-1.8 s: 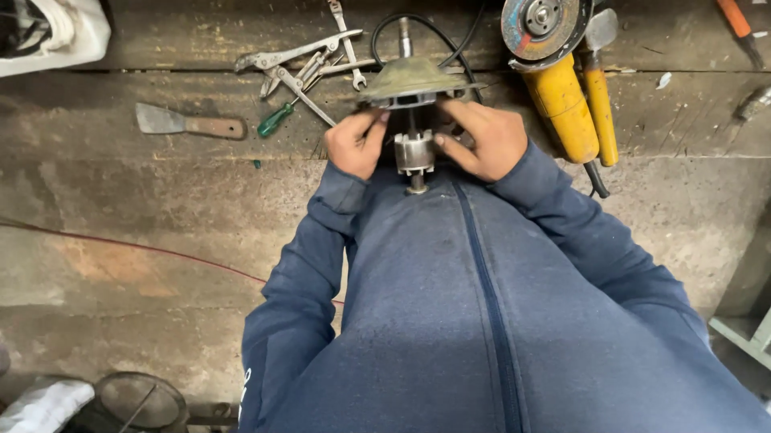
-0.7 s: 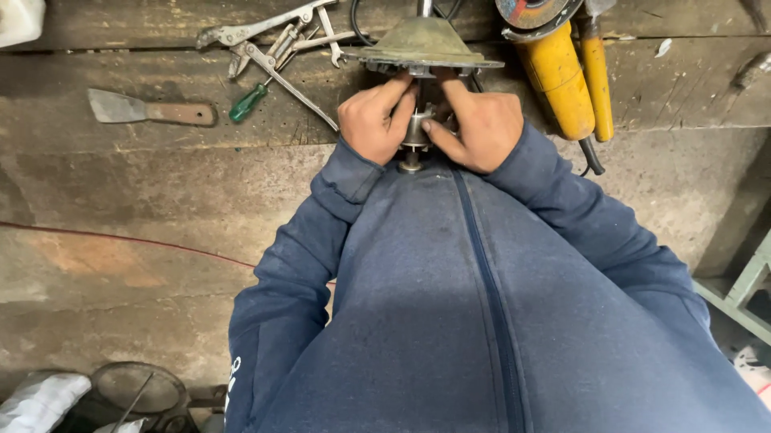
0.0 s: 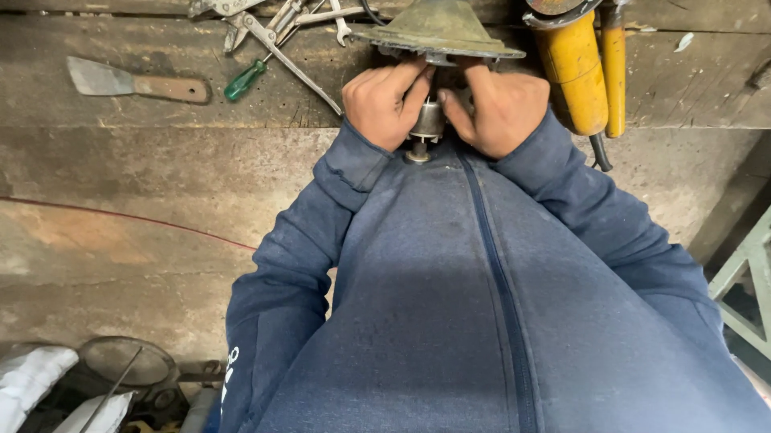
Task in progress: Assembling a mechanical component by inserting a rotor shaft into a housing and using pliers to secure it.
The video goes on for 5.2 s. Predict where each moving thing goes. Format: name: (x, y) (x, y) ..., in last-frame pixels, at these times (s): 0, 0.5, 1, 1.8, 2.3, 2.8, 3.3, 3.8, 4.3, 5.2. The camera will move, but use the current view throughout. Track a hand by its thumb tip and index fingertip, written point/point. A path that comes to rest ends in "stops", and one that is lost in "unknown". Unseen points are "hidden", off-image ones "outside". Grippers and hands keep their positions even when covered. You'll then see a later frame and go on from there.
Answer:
conical metal housing with rotor shaft: (434, 51) (431, 55) (430, 56) (434, 41) (419, 39) (433, 48) (454, 45) (454, 39) (452, 48) (448, 56)
red and black handled pliers: hidden hidden hidden hidden hidden outside (534, 122) (525, 110) (526, 112) (493, 140)
left hand: (426, 70)/(427, 66) (425, 70)/(427, 67) (420, 76)/(421, 72) (426, 74)/(411, 65) (414, 52)/(405, 57) (435, 64)/(416, 75) (457, 68)/(435, 75) (459, 69)/(440, 75) (458, 93)/(445, 82) (445, 101)/(443, 82)
right hand: (443, 89)/(463, 70) (444, 85)/(467, 86) (441, 77)/(444, 61) unknown

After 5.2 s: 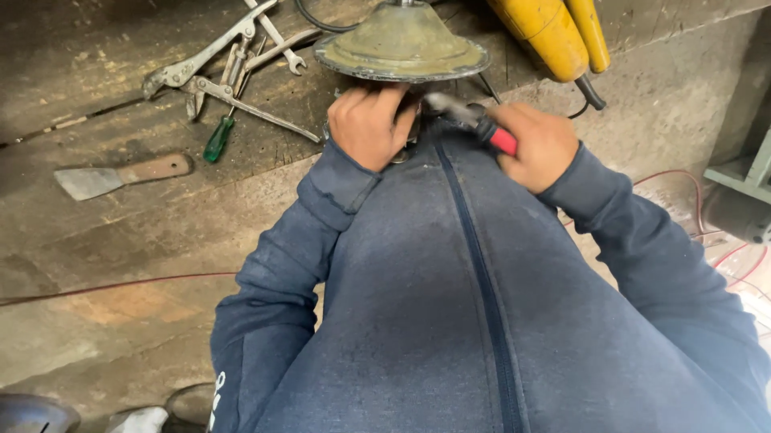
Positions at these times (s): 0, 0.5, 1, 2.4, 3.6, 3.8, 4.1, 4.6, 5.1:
conical metal housing with rotor shaft: (402, 58) (410, 49) (419, 58) (416, 53) (416, 56) (412, 55) (413, 57) (408, 56) (425, 62)
red and black handled pliers: (475, 121) (493, 119) (488, 116) (491, 104) (492, 112) (488, 114) (519, 135) (508, 119) (505, 106)
left hand: (414, 102)/(406, 84) (421, 79)/(412, 82) (428, 82)/(424, 79) (418, 78)/(405, 87) (420, 81)/(405, 89) (416, 82)/(403, 88) (416, 91)/(408, 85) (411, 110)/(417, 81) (386, 95)/(375, 72)
right hand: (507, 153)/(486, 119) (502, 164)/(499, 108) (499, 155)/(516, 95) (511, 127)/(519, 75) (514, 149)/(509, 99) (513, 145)/(508, 101) (534, 168)/(534, 149) (522, 158)/(518, 110) (530, 137)/(537, 78)

